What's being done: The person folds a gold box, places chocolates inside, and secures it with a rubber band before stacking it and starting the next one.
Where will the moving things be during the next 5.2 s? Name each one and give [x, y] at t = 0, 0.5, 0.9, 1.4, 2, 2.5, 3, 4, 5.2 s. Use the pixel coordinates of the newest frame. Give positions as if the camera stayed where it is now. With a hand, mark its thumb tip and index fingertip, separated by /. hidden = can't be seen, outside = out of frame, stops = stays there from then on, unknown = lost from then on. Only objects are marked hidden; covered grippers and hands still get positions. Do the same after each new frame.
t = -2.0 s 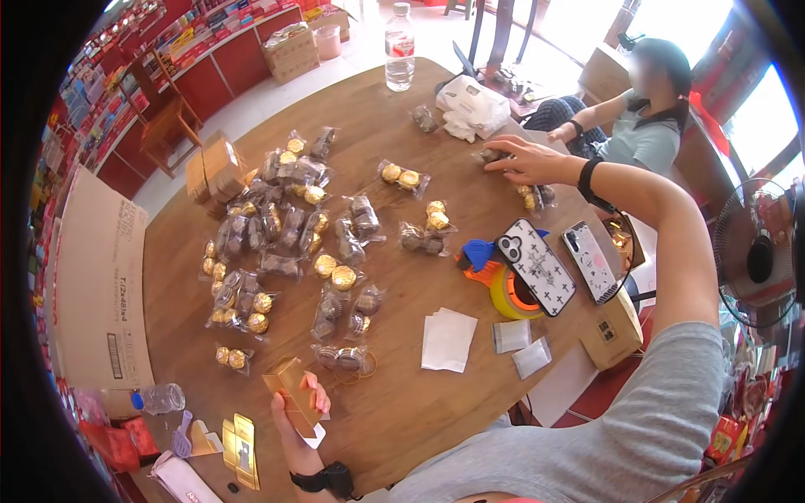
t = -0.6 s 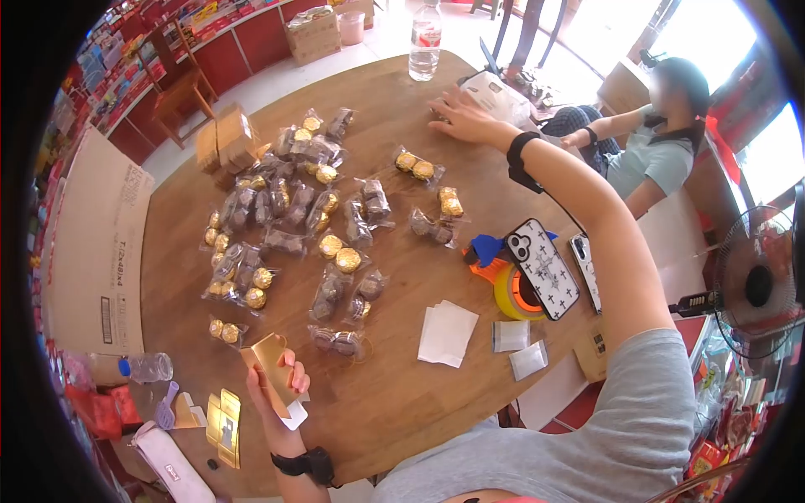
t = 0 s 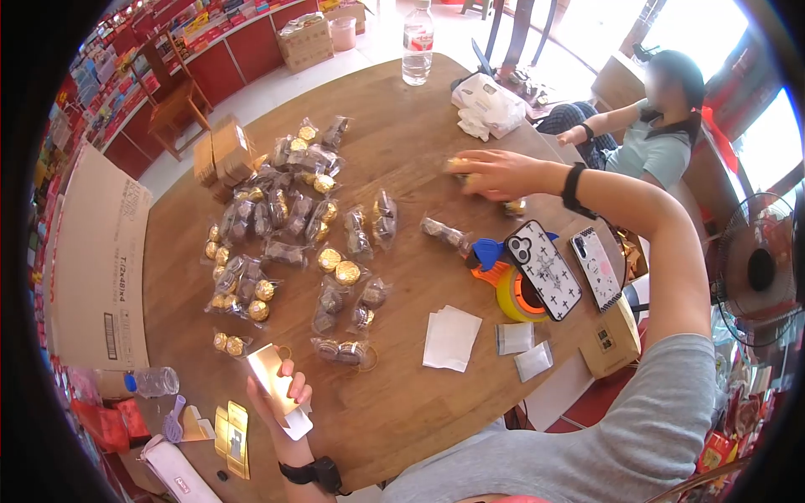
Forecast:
clear two-chocolate packet: [463, 174] [565, 151] hidden hidden hidden hidden hidden hidden hidden
clear two-chocolate packet: [444, 234] [444, 234] [456, 233] [468, 232] hidden hidden hidden hidden hidden
pair of clear chocolate packets: [371, 225] [371, 225] [371, 225] [417, 196] hidden hidden hidden hidden hidden
bunch of clear chocolate packets: [346, 307] [346, 307] [346, 307] [346, 307] [346, 307] [346, 307] [400, 226] hidden hidden
left hand: [247, 375]/[273, 347] [243, 371]/[269, 343] [247, 373]/[272, 345] [245, 374]/[271, 348] [245, 370]/[267, 345] [246, 378]/[273, 358] [247, 380]/[280, 358] [254, 377]/[280, 354] [252, 376]/[285, 365]
right hand: [487, 188]/[470, 188] [554, 134]/[550, 115] [438, 275]/[391, 266] [447, 218]/[426, 215] [558, 132]/[552, 105] [382, 347]/[328, 374] [429, 231]/[392, 245] [571, 129]/[560, 122] [314, 437]/[281, 422]

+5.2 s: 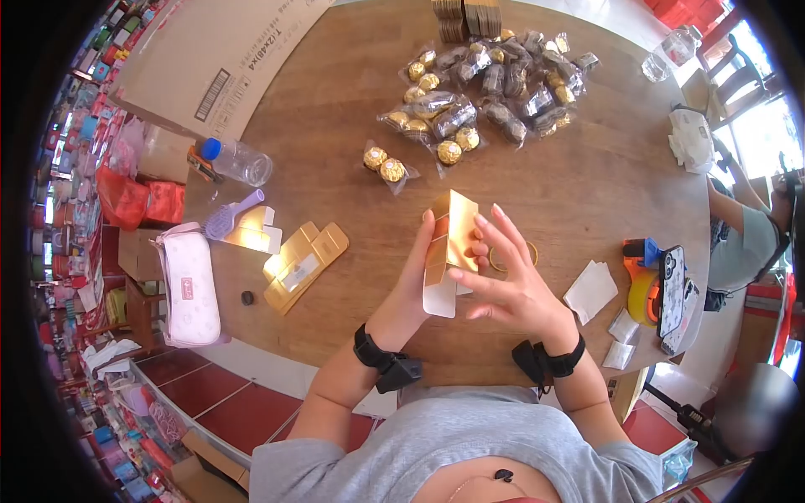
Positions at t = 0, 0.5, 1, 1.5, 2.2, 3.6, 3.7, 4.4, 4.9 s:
gold cardboard box: [450, 245] [475, 257] [477, 256] [456, 246] [461, 240] [426, 221] [435, 221] [445, 236] [437, 230]
clear two-chocolate packet: hidden hidden hidden hidden hidden [523, 207] [527, 238] [557, 239] [534, 246]
left hand: [424, 212]/[475, 221] [457, 235]/[499, 241] [454, 239]/[494, 242] [428, 223]/[476, 222] [432, 227]/[483, 225] [392, 209]/[443, 195] [401, 215]/[450, 201] [429, 237]/[459, 199] [422, 233]/[448, 193]
right hand: [466, 315]/[450, 281] [453, 315]/[479, 293] [464, 294]/[451, 283] [446, 312]/[432, 280] [464, 281]/[460, 261] [526, 230]/[547, 170] [529, 261]/[556, 206] [580, 256]/[575, 227] [541, 257]/[557, 236]

